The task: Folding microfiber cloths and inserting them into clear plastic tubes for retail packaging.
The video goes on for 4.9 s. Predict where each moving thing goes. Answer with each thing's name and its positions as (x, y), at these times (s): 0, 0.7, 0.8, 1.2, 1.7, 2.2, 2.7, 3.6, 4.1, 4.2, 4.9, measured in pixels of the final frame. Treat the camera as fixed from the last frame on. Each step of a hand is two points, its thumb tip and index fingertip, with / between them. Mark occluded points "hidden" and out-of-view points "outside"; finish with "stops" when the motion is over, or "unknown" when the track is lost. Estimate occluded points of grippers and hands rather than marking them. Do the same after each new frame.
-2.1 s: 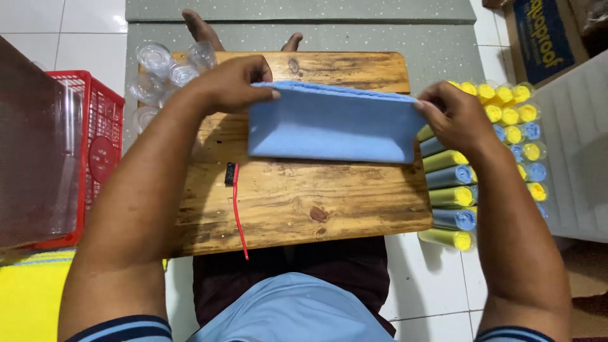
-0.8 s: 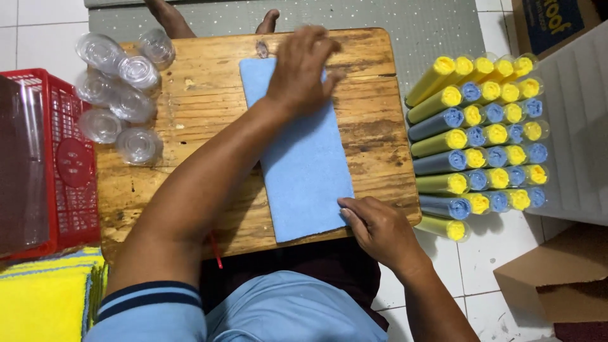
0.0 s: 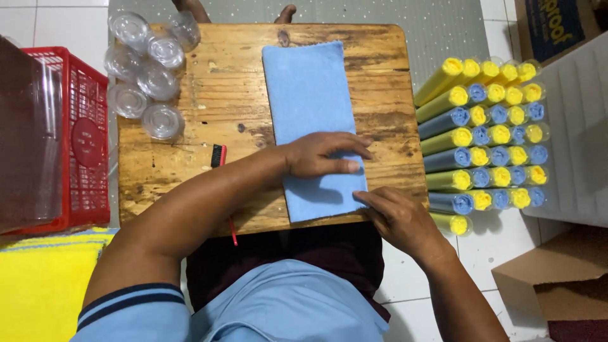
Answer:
light blue microfiber cloth: (313, 128) (314, 104) (309, 100) (310, 97) (313, 91) (310, 86) (305, 89) (292, 76) stops
left hand: (356, 167)/(370, 158) (261, 73)/(308, 58) (311, 125)/(291, 64) (282, 106)/(279, 96) (315, 131)/(316, 109) (317, 138)/(306, 96) (300, 159)/(295, 119) outside outside outside outside
right hand: (367, 208)/(355, 197) (347, 94)/(340, 90) (336, 87)/(331, 80) (337, 84)/(333, 82) (343, 86)/(341, 83) (312, 128)/(312, 99) (317, 127)/(321, 95) outside outside outside outside

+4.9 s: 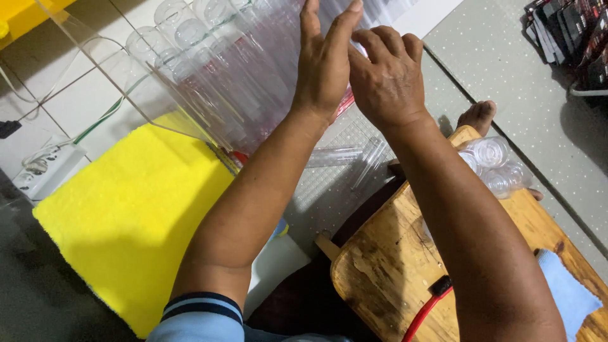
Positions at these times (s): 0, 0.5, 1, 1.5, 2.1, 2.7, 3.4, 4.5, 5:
light blue microfiber cloth: (568, 293) (568, 293) (568, 293) (568, 293) (568, 293) (568, 293) (568, 293) (560, 329) outside
clear plastic tube: hidden hidden hidden hidden hidden (410, 137) outside outside outside
left hand: (356, 6)/outside (350, 21)/outside (322, 46)/(297, 12) (378, 143)/(380, 150) (386, 115)/(392, 90) (396, 106)/(408, 86) outside/(498, 337) (524, 331)/(515, 309) (520, 314)/outside
right hand: (355, 52)/(345, 43) (342, 44)/(336, 45) (336, 47)/(327, 37) (341, 43)/(329, 31) (361, 76)/(359, 63) (448, 132)/(450, 128) outside (579, 304)/(603, 283) outside

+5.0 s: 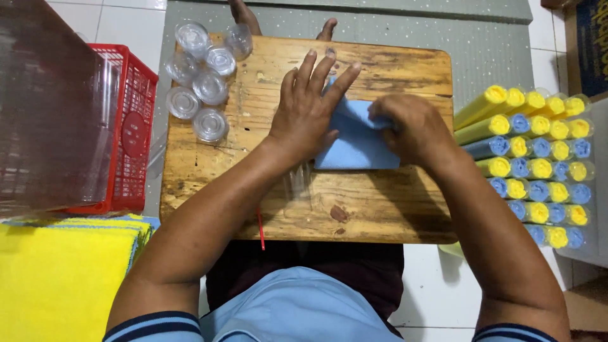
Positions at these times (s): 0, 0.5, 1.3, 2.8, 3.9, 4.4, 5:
light blue microfiber cloth: (357, 136) (357, 144) (358, 142) (360, 126) (345, 133) (342, 138) (338, 152)
left hand: (331, 134)/(353, 69) (320, 143)/(322, 138) (325, 163)/(328, 152) (333, 139)/(332, 134) (337, 130)/(331, 122) (334, 133)/(328, 122) (328, 161)/(330, 149)
right hand: (384, 128)/(373, 115) (386, 151)/(378, 148) (365, 174)/(370, 153) (372, 133)/(376, 124) (351, 123)/(355, 124) (350, 133)/(355, 124) (339, 166)/(337, 140)

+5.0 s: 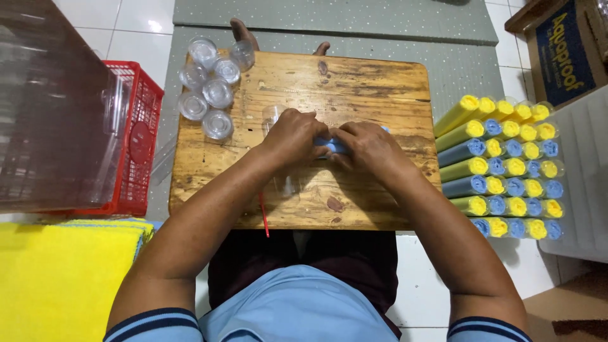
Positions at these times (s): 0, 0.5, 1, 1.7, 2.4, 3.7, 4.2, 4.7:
light blue microfiber cloth: (334, 144) (362, 185) stops
clear plastic tube: (280, 152) (287, 144) (307, 120) (326, 92) (327, 95) (336, 93) (337, 92) (349, 93)
left hand: (326, 153)/(327, 143) (307, 181)/(291, 144) (307, 156)/(288, 121) (348, 134)/(320, 107) (372, 166)/(323, 109) (369, 164)/(327, 108) (368, 159)/(337, 109) (367, 148)/(344, 111)
right hand: (336, 159)/(333, 135) (370, 170)/(363, 161) (368, 174)/(361, 168) (365, 178)/(365, 157) (362, 178)/(371, 153) (363, 181)/(374, 158) stops

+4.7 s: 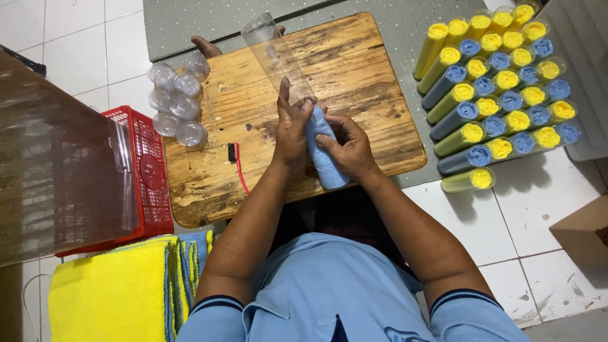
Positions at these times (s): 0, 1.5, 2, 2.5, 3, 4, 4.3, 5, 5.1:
light blue microfiber cloth: (324, 147) (277, 99) (275, 98) (272, 93) (266, 98) (267, 99) (263, 100) (265, 94) (267, 95)
clear plastic tube: (278, 63) (251, 44) (242, 46) (238, 49) (228, 55) (229, 58) (221, 63) stops
left hand: (310, 107)/(284, 81) (264, 50)/(250, 36) (248, 56)/(248, 45) (244, 58)/(243, 43) (240, 57)/(233, 47) (235, 55)/(243, 50) (223, 53)/(220, 43) (230, 53)/(222, 45) (232, 53)/(225, 45)
right hand: (318, 138)/(324, 116) (278, 91)/(279, 85) (274, 95)/(275, 87) (275, 86)/(274, 74) (263, 105)/(263, 81) (264, 107)/(264, 93) (259, 106)/(259, 83) (261, 123)/(267, 61) (265, 119)/(267, 59)

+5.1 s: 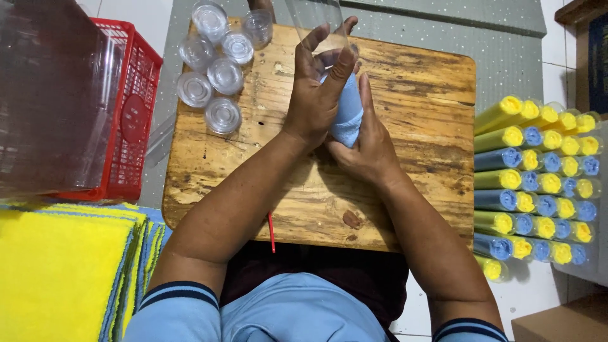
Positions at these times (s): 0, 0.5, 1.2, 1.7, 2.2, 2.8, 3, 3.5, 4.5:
light blue microfiber cloth: (346, 113) (348, 121) (346, 116) (350, 111) (359, 121) (346, 124) (352, 118) (349, 99) (345, 102)
clear plastic tube: (326, 55) (331, 57) (324, 56) (324, 56) (340, 60) (331, 63) (333, 62) (328, 55) (322, 61)
left hand: (347, 54)/(334, 34) (351, 58)/(339, 40) (335, 50)/(333, 34) (338, 55)/(328, 40) (356, 72)/(344, 51) (349, 58)/(341, 38) (356, 62)/(338, 43) (336, 49)/(322, 31) (334, 46)/(324, 36)
right hand: (329, 140)/(368, 72) (325, 144)/(362, 74) (331, 142)/(354, 76) (336, 141)/(372, 74) (342, 141)/(374, 72) (326, 146)/(349, 77) (342, 139)/(369, 70) (339, 132)/(378, 67) (329, 136)/(361, 74)

